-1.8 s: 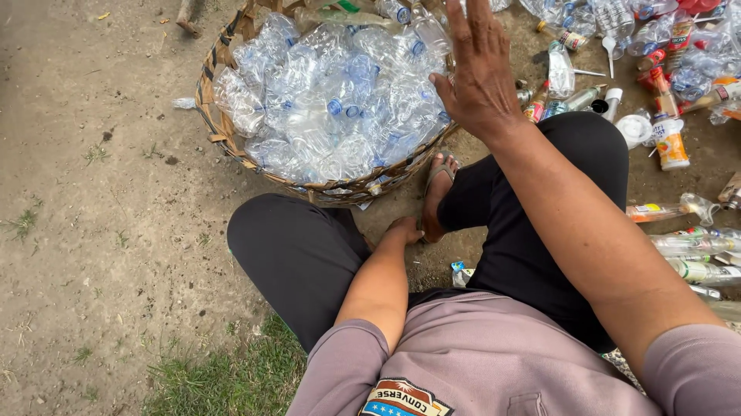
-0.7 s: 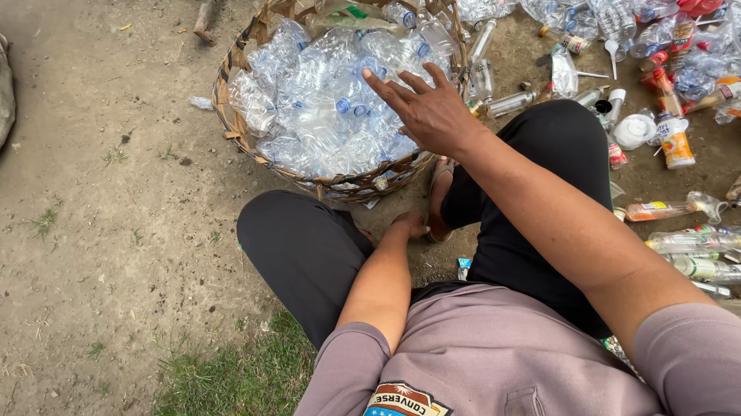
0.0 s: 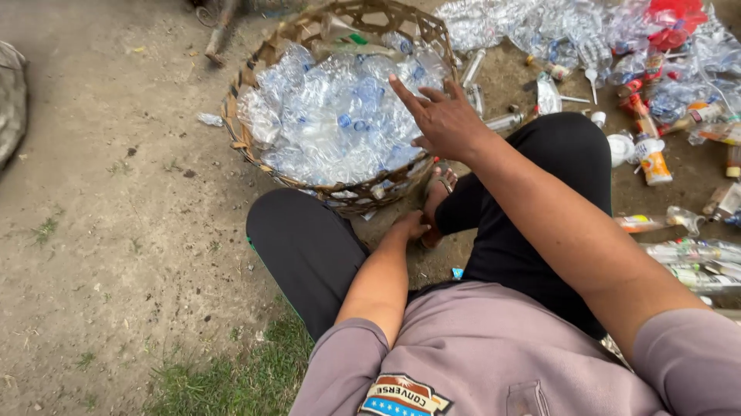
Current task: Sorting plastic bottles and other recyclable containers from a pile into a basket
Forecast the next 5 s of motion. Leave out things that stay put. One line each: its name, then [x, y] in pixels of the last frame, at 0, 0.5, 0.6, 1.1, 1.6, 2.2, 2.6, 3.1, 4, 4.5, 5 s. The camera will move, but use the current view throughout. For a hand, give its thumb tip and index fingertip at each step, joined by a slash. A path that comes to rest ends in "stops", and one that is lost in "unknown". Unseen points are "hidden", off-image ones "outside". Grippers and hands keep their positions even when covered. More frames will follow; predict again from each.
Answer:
left hand: [429, 229]/[423, 219] [422, 235]/[417, 226] [422, 236]/[417, 227] [422, 232]/[419, 222] [422, 231]/[417, 223] [422, 228]/[419, 222] [424, 229]/[420, 222] [413, 217]/[413, 199] [412, 231]/[411, 219] [417, 227]/[411, 216] [415, 215]/[409, 213]
right hand: [416, 143]/[397, 77] [425, 69]/[448, 15] [443, 41]/outside [441, 75]/[497, 12] [438, 74]/[489, 11] [437, 80]/[474, 14] [435, 84]/[472, 17] [431, 81]/[465, 6] [411, 113]/[430, 30] [417, 120]/[424, 44] [418, 119]/[423, 44]

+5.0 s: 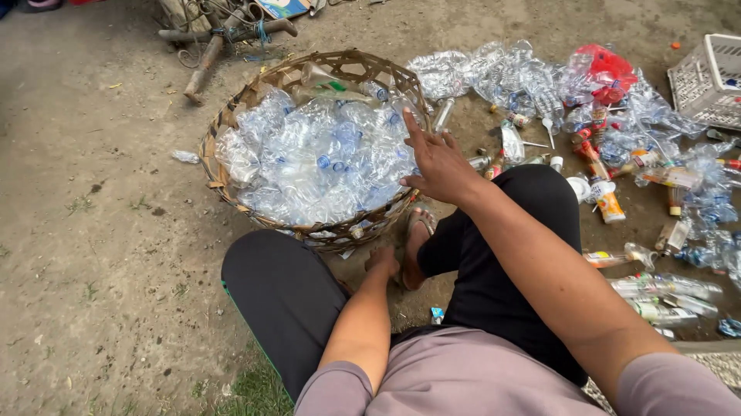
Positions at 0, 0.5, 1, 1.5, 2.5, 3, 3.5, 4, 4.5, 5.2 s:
left hand: [395, 258]/[389, 255] [386, 263]/[381, 257] [390, 265]/[382, 259] [389, 264]/[385, 256] [392, 261]/[389, 256] [394, 267]/[390, 262] [395, 273]/[394, 262] [382, 281]/[378, 271] [383, 278]/[378, 269] [389, 280]/[386, 276]
right hand: [403, 176]/[410, 106] [397, 191]/[393, 130] [402, 193]/[395, 137] [406, 201]/[393, 163] [411, 205]/[401, 173] [398, 213]/[389, 177] [422, 213]/[413, 175] [407, 209]/[393, 173] [413, 201]/[401, 167] [426, 204]/[414, 171]

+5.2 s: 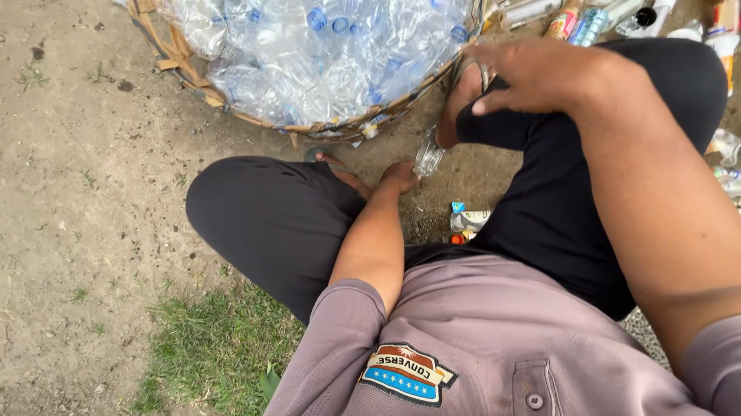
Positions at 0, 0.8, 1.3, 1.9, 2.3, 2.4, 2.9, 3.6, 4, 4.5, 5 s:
clear plastic bottle with yellow neck ring: [428, 155] [451, 134] [434, 140] [432, 139] [452, 138] [471, 134] [539, 35] outside outside outside [515, 17]
left hand: [418, 178]/[414, 172] [464, 160]/[461, 148] [426, 171]/[423, 149] [431, 165]/[433, 163] [438, 160]/[443, 160] [452, 151]/[458, 152] [527, 51]/[525, 17] [516, 7]/outside [490, 7]/outside [490, 12]/outside [484, 41]/[473, 2]
right hand: [487, 110]/[474, 51] [538, 102]/[535, 53] [539, 102]/[538, 52] [520, 107]/[525, 56] [523, 104]/[527, 56] [523, 101]/[530, 54] [554, 52]/[561, 6] outside outside outside [522, 50]/outside

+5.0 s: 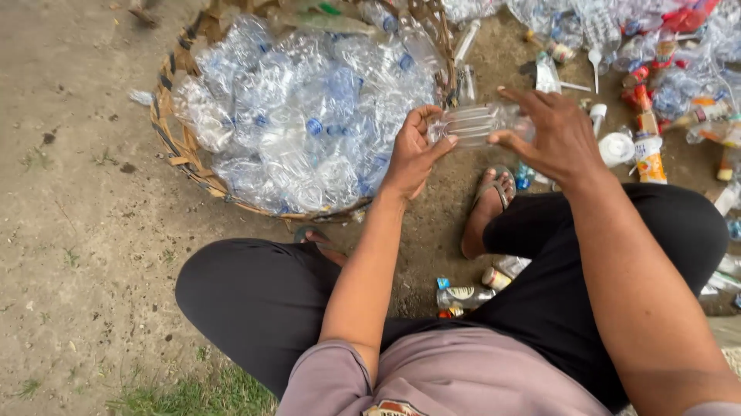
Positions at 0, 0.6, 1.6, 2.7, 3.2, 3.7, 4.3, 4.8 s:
clear plastic bottle with yellow neck ring: [477, 125] [471, 121] [465, 122] [460, 100] [453, 110] stops
left hand: [452, 144]/[440, 110] [463, 129]/[448, 120] [451, 123]/[432, 124] [444, 126]/[418, 103] [463, 125]/[455, 106] [458, 118]/[450, 99] [459, 120]/[454, 122] [452, 115]/[442, 112]
right hand: [485, 152]/[505, 91] [480, 121]/[497, 120] [496, 131]/[502, 112] [500, 110]/[513, 91] [479, 140]/[483, 118] [482, 137]/[485, 123] [475, 143]/[481, 129] [470, 146]/[478, 132]

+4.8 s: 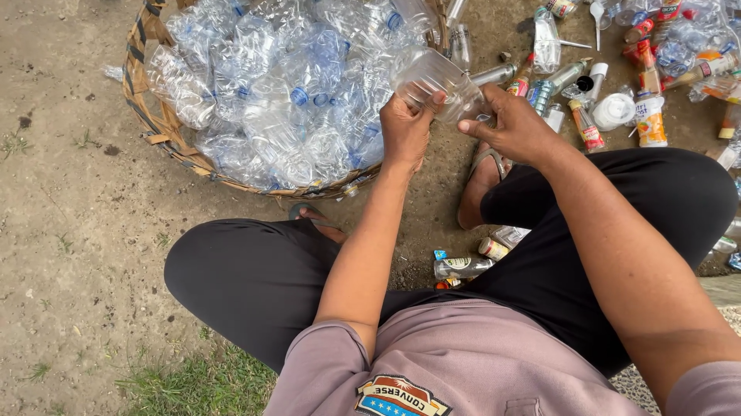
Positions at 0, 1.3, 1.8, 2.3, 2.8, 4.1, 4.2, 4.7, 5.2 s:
clear plastic bottle with yellow neck ring: [440, 87] [445, 92] [451, 106] [458, 109] [461, 100] [447, 76] [443, 77] [439, 73] [428, 68]
left hand: [443, 94]/[433, 92] [439, 96]/[421, 79] [465, 116]/[449, 96] [465, 115]/[449, 108] [454, 107]/[458, 108] [450, 107]/[443, 101] [446, 104]/[441, 103] [449, 111]/[441, 100] [441, 103]/[434, 99]
right hand: [462, 127]/[470, 111] [465, 112]/[470, 87] [458, 108]/[460, 92] [469, 113]/[460, 103] [474, 107]/[463, 92] [460, 116]/[467, 103] [457, 120]/[464, 105] [465, 114]/[466, 103] [451, 128]/[456, 112]

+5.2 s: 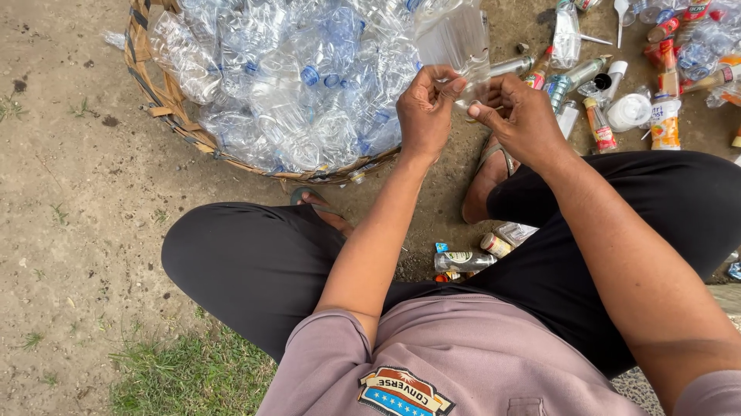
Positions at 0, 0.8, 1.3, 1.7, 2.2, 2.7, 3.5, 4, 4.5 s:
clear plastic bottle with yellow neck ring: [455, 46] [472, 40] [464, 47] [487, 50] [474, 44] [454, 59] [357, 27] [352, 20] [352, 20]
left hand: [465, 86]/[458, 81] [478, 93]/[468, 72] [469, 99]/[465, 76] [481, 99]/[477, 73] [470, 93]/[472, 87] [461, 103]/[457, 89] [405, 70]/[394, 49] [498, 102]/[503, 63] [466, 125]/[484, 81]
right hand: [474, 113]/[480, 96] [483, 97]/[494, 82] [484, 102]/[491, 88] [497, 90]/[496, 85] [482, 101]/[490, 81] [474, 107]/[485, 99] [484, 96]/[494, 69] [506, 101]/[521, 66] [699, 88]/[720, 86]

